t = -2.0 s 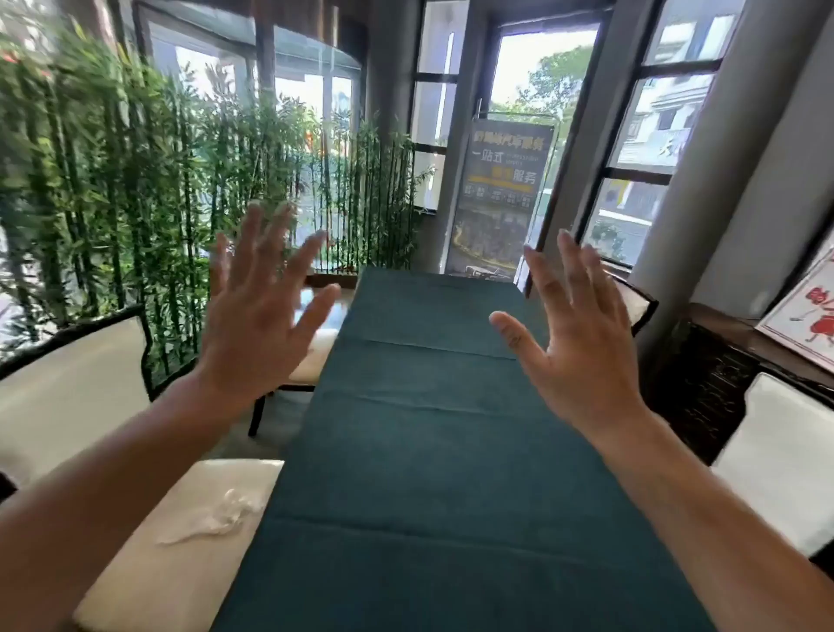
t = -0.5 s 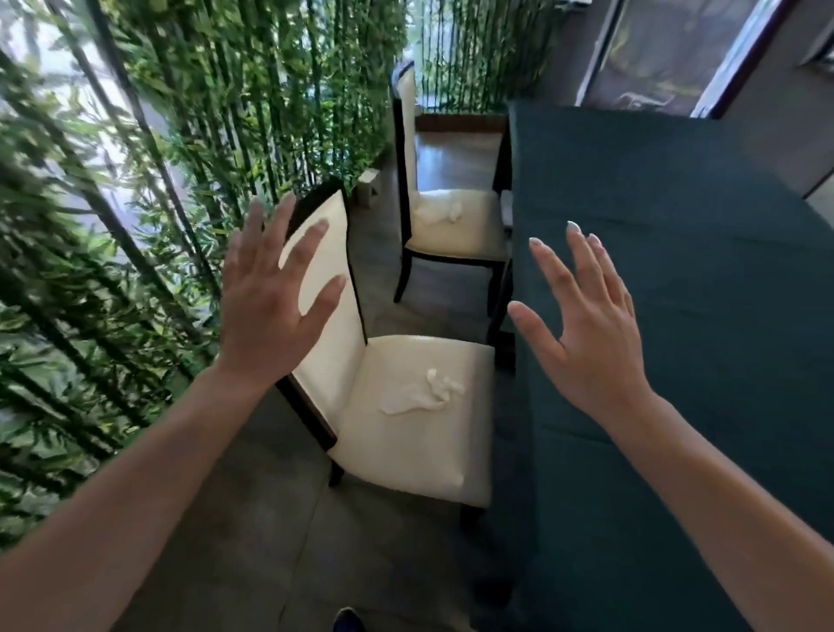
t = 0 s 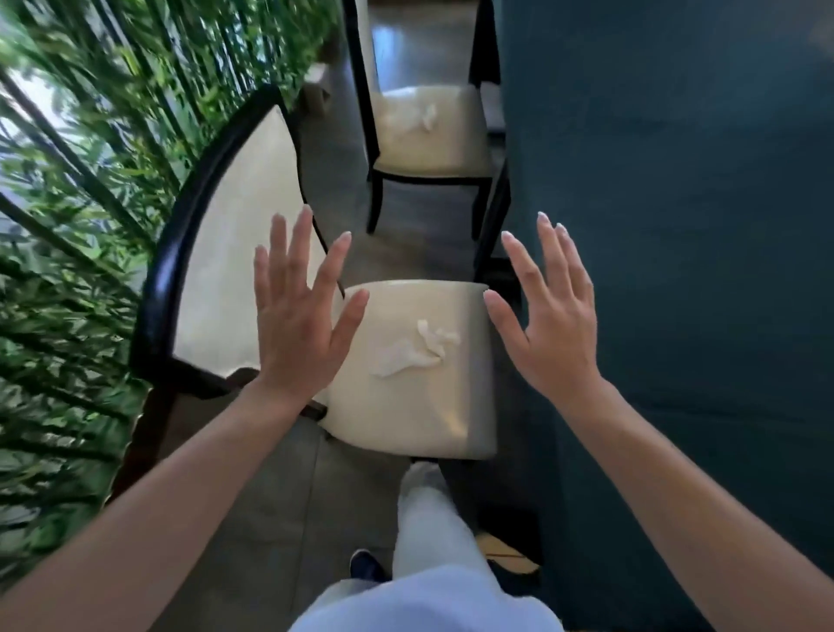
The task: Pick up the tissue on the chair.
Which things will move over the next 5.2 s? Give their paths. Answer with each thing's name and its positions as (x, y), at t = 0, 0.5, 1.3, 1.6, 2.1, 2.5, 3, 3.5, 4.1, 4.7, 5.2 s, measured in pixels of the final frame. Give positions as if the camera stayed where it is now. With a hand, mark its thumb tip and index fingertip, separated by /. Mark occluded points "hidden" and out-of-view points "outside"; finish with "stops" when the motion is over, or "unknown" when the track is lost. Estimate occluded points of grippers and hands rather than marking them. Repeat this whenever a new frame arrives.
crumpled white tissue: (399, 358) (399, 358) (399, 358) (406, 357) (389, 343) (371, 284) (341, 257) (230, 242) (114, 291) outside outside
twisted white tissue: (437, 337) (437, 337) (437, 337) (423, 339) (426, 333) (429, 298) (425, 252) (409, 272) (371, 319) (110, 217) (209, 134)
left hand: (360, 283)/(341, 233) (387, 264)/(373, 243) (418, 353)/(401, 335) (404, 361)/(394, 347) (378, 338)/(391, 326) (370, 276)/(368, 275) (332, 252)/(348, 244) (246, 223)/(277, 226) (94, 276)/(134, 248) outside (33, 52)/outside
right hand: (495, 285)/(517, 232) (455, 267)/(462, 240) (432, 347)/(431, 324) (442, 343)/(434, 339) (439, 332)/(432, 329) (436, 292)/(430, 292) (429, 244)/(411, 236) (407, 205)/(376, 213) (345, 225)/(330, 209) outside/(58, 85) (124, 83)/(178, 29)

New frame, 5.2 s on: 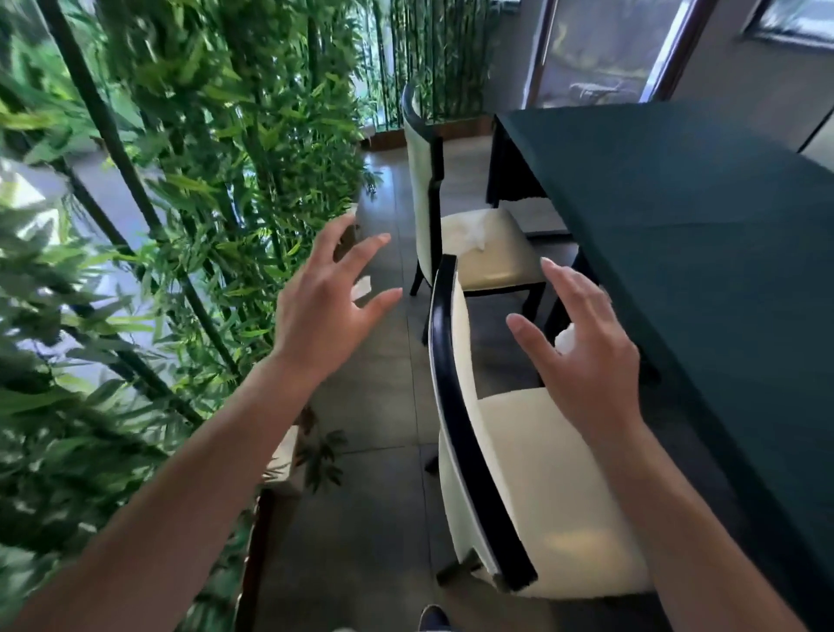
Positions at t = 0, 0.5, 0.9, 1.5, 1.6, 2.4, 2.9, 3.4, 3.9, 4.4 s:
crumpled white tissue: (360, 288) (417, 213) (425, 162) (461, 148) (457, 142) (444, 106) (459, 108) (474, 118) hidden hidden
twisted white tissue: (566, 339) (550, 272) (541, 207) (554, 182) (543, 178) (508, 111) (538, 117) (523, 130) hidden hidden
left hand: (399, 292)/(381, 236) (445, 222)/(442, 180) (451, 169)/(453, 127) (482, 148)/(486, 120) (477, 143)/(482, 117) (459, 106)/(463, 88) (472, 107)/(465, 93) (481, 114)/(472, 101) (468, 162)/(456, 158) (461, 226)/(450, 224)
right hand: (522, 315)/(549, 264) (518, 246)/(553, 219) (522, 183)/(566, 151) (540, 164)/(574, 144) (530, 162)/(561, 144) (496, 103)/(516, 92) (523, 109)/(530, 99) (510, 121)/(513, 120) (489, 162)/(489, 161) (478, 225)/(480, 221)

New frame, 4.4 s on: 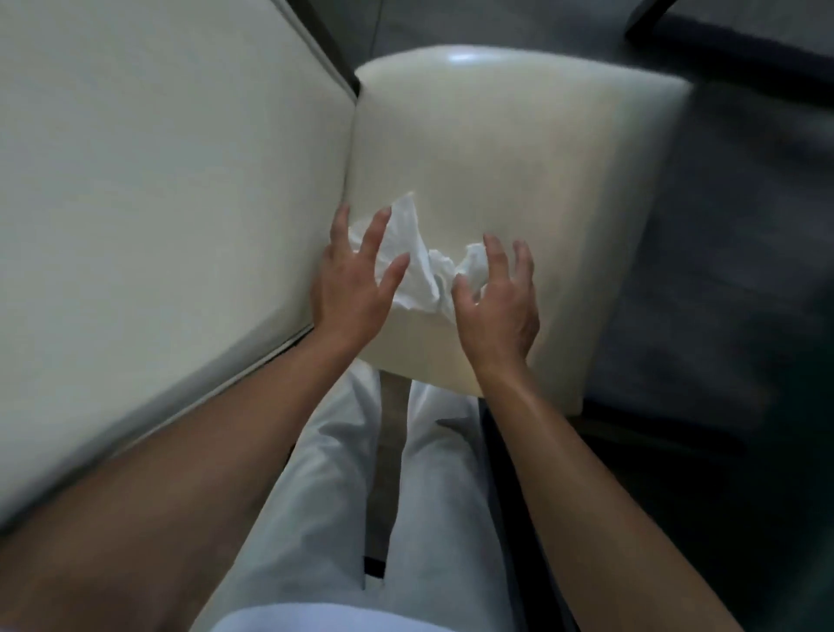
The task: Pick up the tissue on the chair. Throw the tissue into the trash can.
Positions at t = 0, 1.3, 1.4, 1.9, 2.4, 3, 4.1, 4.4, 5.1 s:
wide crumpled white tissue: (405, 254) (420, 293) (395, 266) outside hidden hidden hidden hidden hidden
small crumpled white tissue: (463, 271) (522, 245) (546, 238) (717, 538) hidden hidden hidden hidden hidden
left hand: (403, 254)/(383, 209) (399, 261)/(406, 263) (408, 265)/(391, 249) outside/(108, 589) unknown
right hand: (462, 273)/(492, 234) (523, 229)/(532, 273) (537, 218)/(546, 267) (791, 494)/(670, 450) unknown

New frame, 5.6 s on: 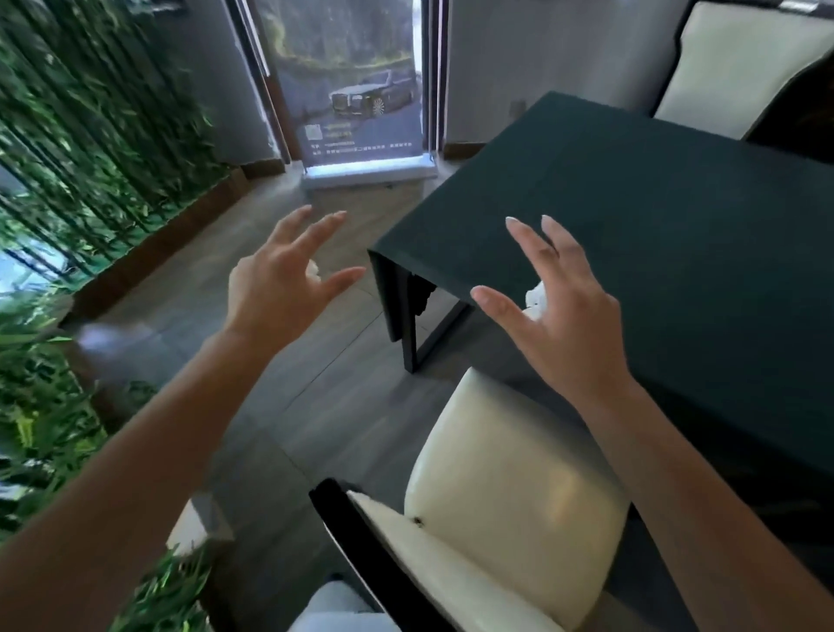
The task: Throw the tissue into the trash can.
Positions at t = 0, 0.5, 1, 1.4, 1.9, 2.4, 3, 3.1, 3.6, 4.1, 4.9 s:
wide crumpled white tissue: (313, 270) (251, 218) (230, 120) (292, 53) (351, 29) outside outside outside outside outside outside
small crumpled white tissue: (536, 301) (404, 247) (336, 142) (394, 75) (424, 43) (450, 11) outside outside outside outside outside
left hand: (360, 269)/(339, 213) (282, 217)/(283, 188) (257, 117)/(256, 88) (314, 50)/(313, 25) (367, 29)/(371, 11) outside outside outside outside outside outside
right hand: (480, 290)/(509, 226) (370, 230)/(401, 198) (308, 128)/(338, 103) (373, 58)/(399, 38) (409, 30)/(433, 17) outside outside outside outside outside outside

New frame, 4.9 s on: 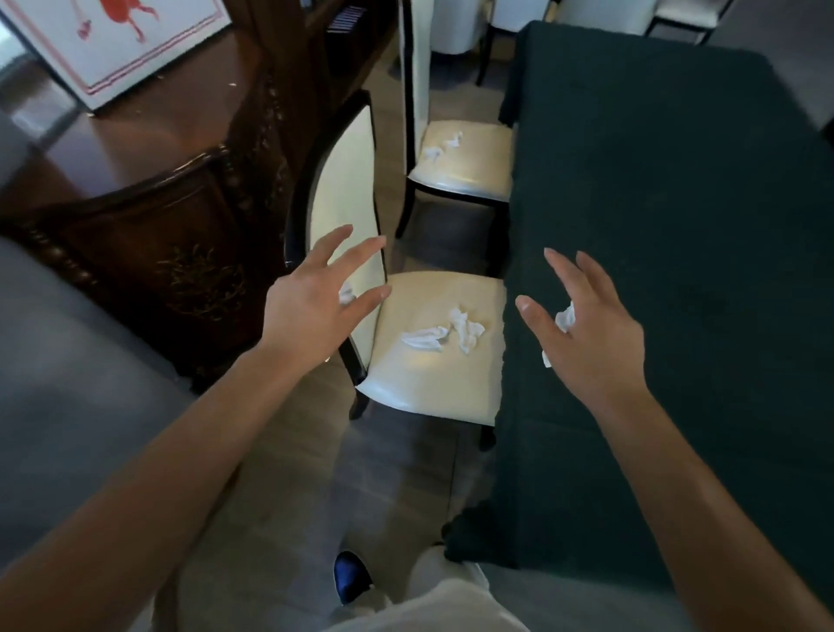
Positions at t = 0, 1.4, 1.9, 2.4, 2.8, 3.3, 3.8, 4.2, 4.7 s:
small crumpled white tissue: (564, 319) (503, 252) hidden hidden hidden hidden hidden hidden hidden
folded crumpled white tissue: (425, 339) (425, 339) (425, 339) (425, 339) (430, 332) (415, 328) (422, 241) (455, 146) (421, 45)
crumpled white tissue: (465, 328) (465, 328) (465, 328) (465, 328) (453, 325) (444, 336) (469, 253) (508, 215) (496, 162)
left hand: (386, 284)/(376, 234) (444, 255)/(434, 229) (448, 267)/(440, 251) (439, 326)/(436, 303) (421, 324)/(423, 322) (413, 322)/(413, 324) (423, 234)/(429, 233) (465, 147)/(474, 148) (429, 37)/(458, 2)
right hand: (529, 296)/(554, 250) (486, 236)/(505, 222) (475, 248)/(485, 236) (459, 299)/(474, 290) (462, 329)/(463, 320) (453, 317)/(454, 318) (481, 236)/(480, 229) (517, 188)/(517, 191) (512, 137)/(509, 100)

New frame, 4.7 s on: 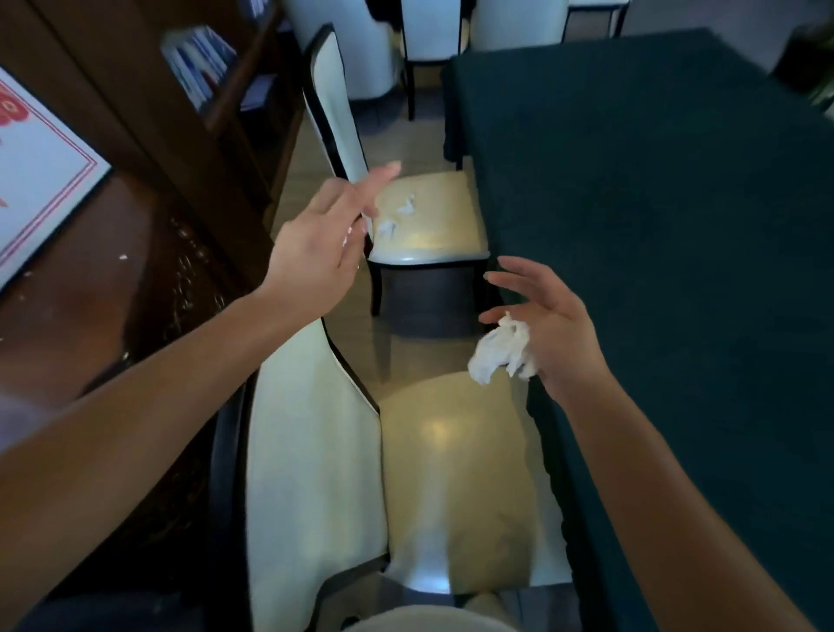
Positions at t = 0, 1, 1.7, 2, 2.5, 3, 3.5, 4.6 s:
folded crumpled white tissue: (347, 242) (159, 338) (161, 266) (220, 292) (394, 329) (404, 254) (360, 261) (415, 144)
crumpled white tissue: (503, 349) (515, 485) (375, 602) outside outside outside (380, 593) (371, 341)
left hand: (356, 220)/(385, 165) (222, 339)/(206, 215) (193, 275)/(229, 206) (241, 311)/(301, 234) (430, 380)/(492, 335) (400, 279)/(464, 264) (359, 291)/(410, 270) (412, 145)/(451, 116)
right hand: (519, 321)/(500, 270) (388, 402)/(499, 246) (265, 497)/(454, 462) (371, 574)/(621, 601) outside (391, 618)/outside (378, 508)/(443, 527) (381, 224)/(424, 189)

